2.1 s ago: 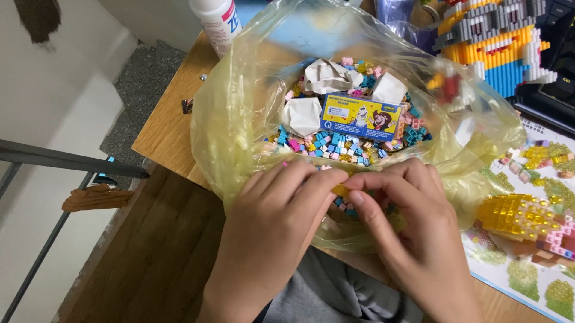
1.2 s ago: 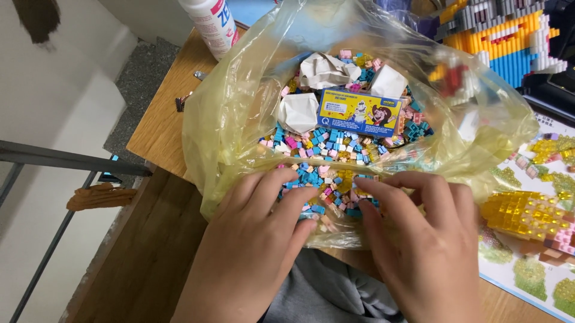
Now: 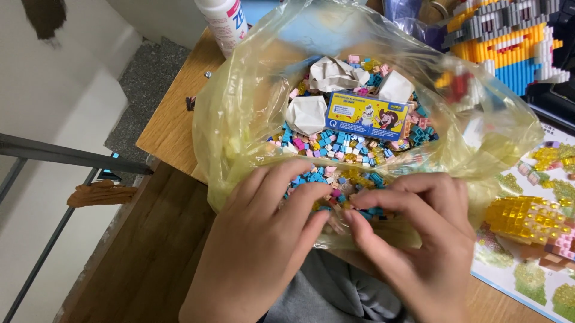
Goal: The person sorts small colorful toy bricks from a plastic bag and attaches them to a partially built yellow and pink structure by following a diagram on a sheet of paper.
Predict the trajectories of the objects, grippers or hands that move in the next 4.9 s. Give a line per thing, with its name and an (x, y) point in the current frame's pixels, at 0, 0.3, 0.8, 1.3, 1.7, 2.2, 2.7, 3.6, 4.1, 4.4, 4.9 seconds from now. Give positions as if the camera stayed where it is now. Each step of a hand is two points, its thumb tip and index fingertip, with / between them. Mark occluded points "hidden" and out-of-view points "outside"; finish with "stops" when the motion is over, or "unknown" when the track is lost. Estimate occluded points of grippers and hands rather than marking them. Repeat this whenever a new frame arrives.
left hand: (325, 210)/(324, 188) (328, 210)/(329, 203) (288, 200)/(209, 150) (279, 201)/(222, 137) (275, 203)/(223, 135) (276, 201)/(227, 135) (277, 201)/(229, 135) outside outside outside outside
right hand: (349, 208)/(359, 197) (359, 207)/(372, 196) (312, 215)/(318, 190) (314, 195)/(307, 187) (314, 199)/(303, 184) (315, 198)/(306, 185) (305, 193)/(307, 186) outside outside outside outside

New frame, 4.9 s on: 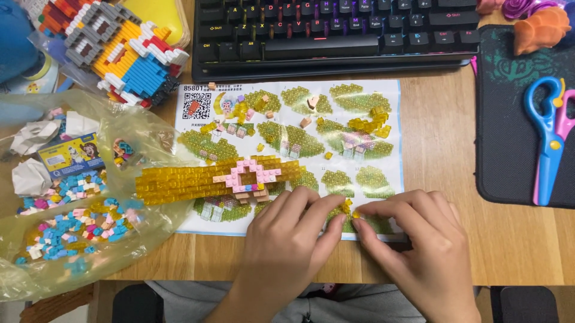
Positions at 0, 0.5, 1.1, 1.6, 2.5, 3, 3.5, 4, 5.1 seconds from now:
small translucent yellow brick assembly: (346, 206) (347, 212) (322, 219) (325, 218) stops
tiny translucent yellow brick: (355, 215) (354, 218) (358, 215) (358, 216) (334, 221) (332, 222) hidden hidden hidden
left hand: (338, 211)/(339, 200) (344, 217)/(345, 204) (319, 225)/(320, 210) (323, 226)/(317, 206) (323, 224)/(317, 213) (322, 224)/(318, 212) (323, 226)/(320, 215) (325, 225)/(321, 213) (305, 219)/(319, 214)
right hand: (361, 221)/(364, 211) (359, 223)/(363, 213) (364, 218)/(364, 210) (364, 220)/(365, 212) (346, 225)/(342, 215) (342, 224)/(340, 220) (332, 244)/(334, 218) (352, 151)/(346, 132) (316, 137)/(312, 119)

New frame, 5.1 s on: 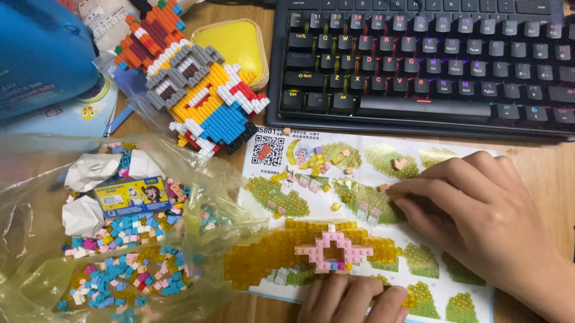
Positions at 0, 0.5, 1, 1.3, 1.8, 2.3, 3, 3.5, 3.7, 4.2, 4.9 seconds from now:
small translucent yellow brick assembly: (409, 301) (409, 304) (410, 308) (411, 312) (410, 306) (410, 306) (411, 309) (409, 306) (411, 307) (416, 312) (415, 309)
tiny translucent yellow brick: hidden hidden (436, 271) (455, 316) (435, 292) (436, 295) (426, 306) (417, 304) (418, 305) (421, 313) hidden
left hand: (383, 301)/(400, 298) (381, 309)/(399, 301) (405, 307)/(399, 302) (407, 311)/(402, 300) (403, 311)/(400, 296) (402, 313)/(400, 294) (404, 314)/(401, 297) (402, 310)/(402, 300) (402, 309)/(404, 300) stops
right hand: (397, 204)/(395, 184) (327, 204)/(334, 184) (448, 278)/(432, 252) outside/(460, 302) (434, 301)/(449, 290) (438, 303)/(442, 290) (435, 313)/(436, 299) (425, 310)/(428, 301) (428, 312)/(430, 302) (428, 315)/(431, 312) (423, 313)/(433, 303)

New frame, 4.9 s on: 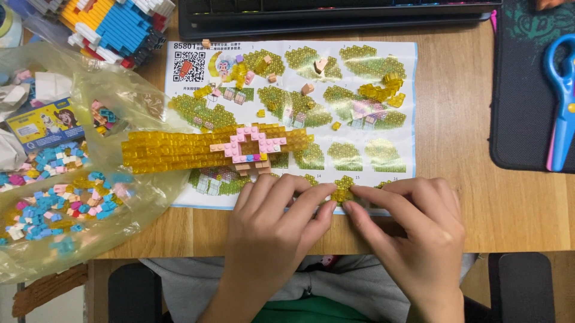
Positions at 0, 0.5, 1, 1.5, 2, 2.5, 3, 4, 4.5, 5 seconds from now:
small translucent yellow brick assembly: (340, 195) (339, 194) (339, 194) (340, 194) (351, 151) (351, 141) (349, 145) (347, 160) stops
left hand: (330, 196)/(330, 186) (328, 195)/(329, 186) (328, 193)/(329, 186) (329, 195)/(331, 189) (330, 181)/(340, 153) (313, 176)/(344, 133) (324, 177)/(341, 139) (332, 172)/(341, 153) (330, 172)/(340, 153) (322, 183)/(327, 181)
right hand: (350, 200)/(356, 188) (357, 201)/(357, 181) (355, 202)/(356, 190) (352, 197)/(356, 194) (363, 149)/(365, 144) (360, 147)/(360, 139) (361, 144)/(363, 147) (360, 166)/(360, 152) (362, 165)/(359, 152) (364, 161)/(361, 151)

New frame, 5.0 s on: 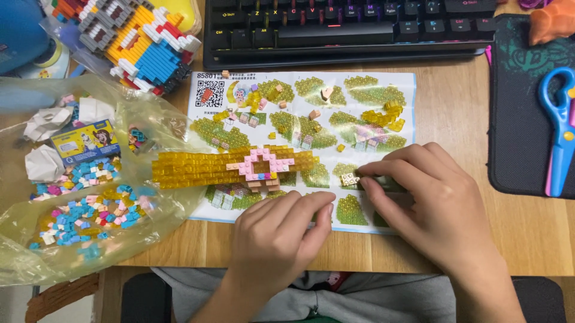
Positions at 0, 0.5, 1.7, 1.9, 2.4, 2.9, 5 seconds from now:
tiny translucent yellow brick: hidden hidden (304, 138) (355, 143) (328, 153) (324, 127) (324, 127)
left hand: (325, 200)/(330, 199) (330, 203)/(333, 199) (332, 206)/(329, 204) (334, 207)/(333, 204) (337, 215)/(334, 208) (329, 218)/(326, 222) (73, 205)/(71, 194)
right hand: (365, 181)/(362, 172) (340, 144)/(346, 131) (290, 126)/(279, 106) (340, 118)/(326, 109) (320, 149)/(314, 133) (341, 142)/(331, 129) (231, 233)/(225, 220)

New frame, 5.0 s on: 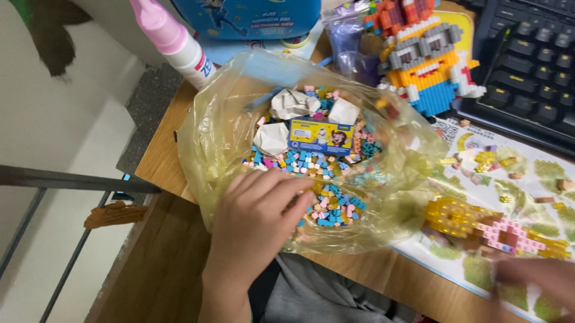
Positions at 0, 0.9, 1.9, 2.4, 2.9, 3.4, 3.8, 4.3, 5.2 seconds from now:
left hand: (309, 191)/(312, 181) (301, 190)/(308, 184) (290, 187)/(292, 163) (290, 188)/(299, 179) (297, 197)/(308, 191) (281, 188)/(290, 178) (280, 194)/(290, 180) (269, 198)/(284, 179) (272, 207)/(287, 189)
right hand: (435, 278)/(438, 265) (323, 212)/(324, 192) (315, 201)/(318, 181) (312, 193)/(313, 182) (312, 205)/(323, 189) (321, 211)/(323, 201) (314, 197)/(310, 182) (301, 216)/(304, 201) (302, 206)/(307, 188)

